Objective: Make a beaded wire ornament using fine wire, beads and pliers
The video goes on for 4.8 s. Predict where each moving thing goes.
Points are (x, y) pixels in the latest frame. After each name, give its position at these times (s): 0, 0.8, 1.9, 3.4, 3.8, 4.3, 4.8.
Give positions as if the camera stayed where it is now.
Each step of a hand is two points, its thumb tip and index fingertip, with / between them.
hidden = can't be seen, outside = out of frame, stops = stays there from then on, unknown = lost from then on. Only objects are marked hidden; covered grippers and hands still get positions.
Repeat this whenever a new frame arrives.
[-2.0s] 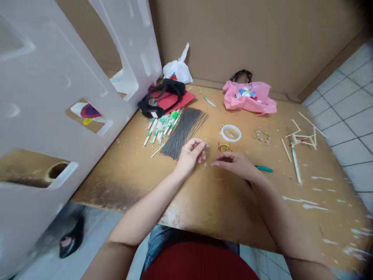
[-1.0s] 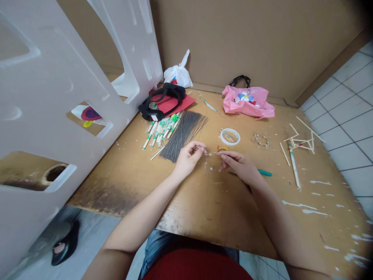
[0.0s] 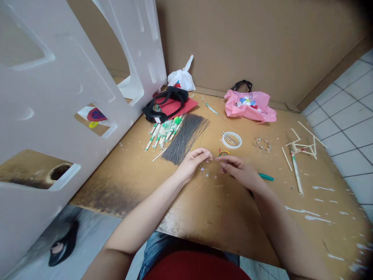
thin wire loop with pale beads: (210, 167) (209, 167) (209, 177) (206, 184) stops
green-handled pliers: (265, 177) (265, 177) (248, 181) hidden (239, 191) (244, 190) (239, 190)
left hand: (211, 153)/(211, 157) (210, 152)/(208, 156) (212, 154)/(211, 162) (217, 162)/(214, 169) (217, 162)/(214, 169) (215, 162)/(213, 168) (214, 160)/(212, 167)
right hand: (222, 164)/(215, 161) (222, 165)/(215, 161) (259, 193)/(253, 175) unknown

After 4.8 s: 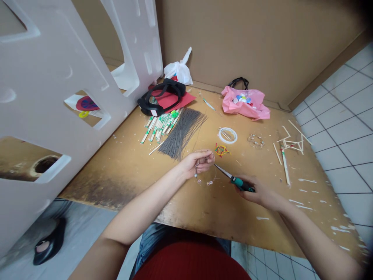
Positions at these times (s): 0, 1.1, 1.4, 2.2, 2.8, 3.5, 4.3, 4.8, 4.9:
thin wire loop with pale beads: (205, 173) (206, 174) (206, 175) (207, 175) (216, 166) (217, 163) (217, 163) (222, 165) (223, 166)
green-handled pliers: (235, 180) (236, 182) (236, 182) (237, 183) (245, 178) (247, 176) (242, 162) (238, 159) (240, 160)
left hand: (212, 153)/(211, 160) (214, 154)/(212, 160) (214, 155)/(212, 161) (215, 155)/(212, 161) (215, 150)/(218, 155) (214, 150)/(215, 154) (216, 154)/(216, 158) (218, 156)/(221, 159) (219, 157)/(223, 158)
right hand: (241, 193)/(232, 186) (241, 194)/(235, 191) (242, 194)/(233, 188) (242, 195)/(234, 191) (251, 191)/(242, 184) (252, 186)/(247, 172) (241, 176)/(235, 164) (231, 171)/(229, 161) (233, 172)/(230, 160)

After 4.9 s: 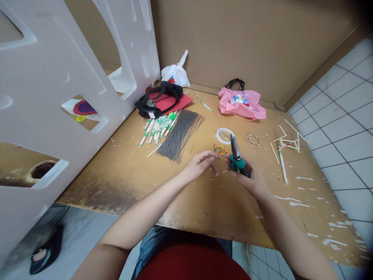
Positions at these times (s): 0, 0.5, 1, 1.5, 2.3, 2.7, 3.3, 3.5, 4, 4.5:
green-handled pliers: (237, 159) (240, 164) (231, 173) (235, 168) stops
left hand: (217, 157)/(220, 159) (219, 158)/(220, 162) (215, 154)/(214, 159) stops
right hand: (231, 172)/(228, 160) (233, 176)/(230, 162) (232, 182)/(227, 164) (237, 178)/(238, 164) (240, 173)/(242, 161) (240, 172)/(242, 161) (244, 172)/(244, 161) (245, 172)/(244, 162) (244, 171)/(245, 161) (244, 174)/(242, 162)

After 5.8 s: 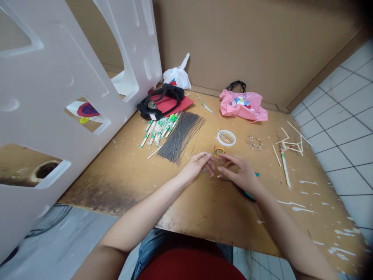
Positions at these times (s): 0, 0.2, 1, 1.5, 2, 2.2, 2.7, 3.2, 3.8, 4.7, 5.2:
thin wire loop with pale beads: (212, 170) (213, 168) (212, 164) (210, 163) (210, 163) (211, 163) (211, 163) (214, 154) (214, 155) (208, 170) (205, 170)
left hand: (213, 153)/(214, 161) (215, 155)/(215, 162) (209, 150)/(208, 153) (207, 147)/(205, 150) (208, 149)/(207, 152) (207, 149)/(206, 152) (208, 150)/(208, 153) (210, 153)/(209, 145) (209, 149)/(209, 151) (208, 159)/(209, 161) (203, 157)/(205, 159)
right hand: (220, 168)/(218, 158) (220, 156)/(217, 160) (224, 153)/(217, 157) (219, 163)/(216, 164) (218, 159)/(216, 163) (219, 157)/(218, 162) (219, 156)/(218, 159) (228, 148)/(224, 150) (226, 149)/(222, 152) (221, 153)/(218, 156) (222, 139)/(225, 139)

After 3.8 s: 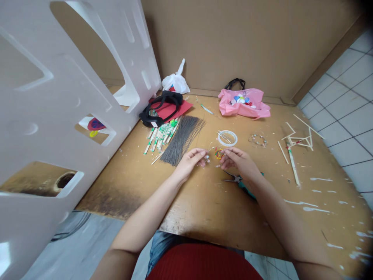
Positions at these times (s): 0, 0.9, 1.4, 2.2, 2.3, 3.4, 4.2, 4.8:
thin wire loop with pale beads: (212, 157) (209, 172) (206, 173) stops
short piece of fine wire: hidden hidden hidden (229, 139) (226, 143) (228, 154) (231, 144) (231, 148)
left hand: (206, 152)/(208, 153) (208, 161)/(209, 163) (203, 160)/(206, 161) (202, 156)/(205, 157) (204, 155)/(207, 156) (231, 152)/(224, 152) (231, 144)/(226, 142) (234, 149)/(227, 147)
right hand: (224, 151)/(221, 154) (221, 155)/(219, 157) (223, 140)/(227, 139) (227, 144)/(227, 144) (227, 147)/(226, 148) (230, 158)/(229, 155) (232, 153)/(232, 153) (231, 153)/(231, 154)

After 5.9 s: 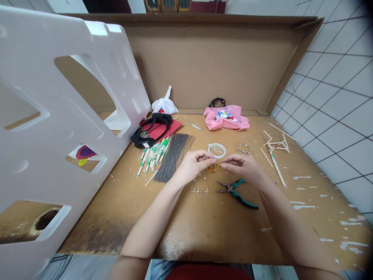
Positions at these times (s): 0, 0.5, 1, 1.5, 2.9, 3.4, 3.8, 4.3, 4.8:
green-handled pliers: (233, 189) (234, 189) (247, 168) (245, 159) (242, 162) (251, 160) (249, 156) (236, 160) (235, 160)
short piece of fine wire: (217, 160) (213, 158) (214, 160) (214, 161) (215, 164) (214, 163) (208, 157) (208, 161) (207, 161)
left hand: (218, 160)/(215, 161) (215, 158)/(211, 159) (215, 160)/(211, 162) (214, 160)/(210, 162) (217, 161)/(213, 162) (212, 165)/(210, 166) (209, 156)/(204, 163) stops
right hand: (221, 166)/(221, 165) (247, 201)/(235, 183) (250, 168)/(248, 157) (249, 156)/(250, 149) (253, 162)/(251, 158) (262, 161)/(258, 156) (253, 157)/(252, 148) (247, 154)/(241, 149) (243, 155)/(240, 149)

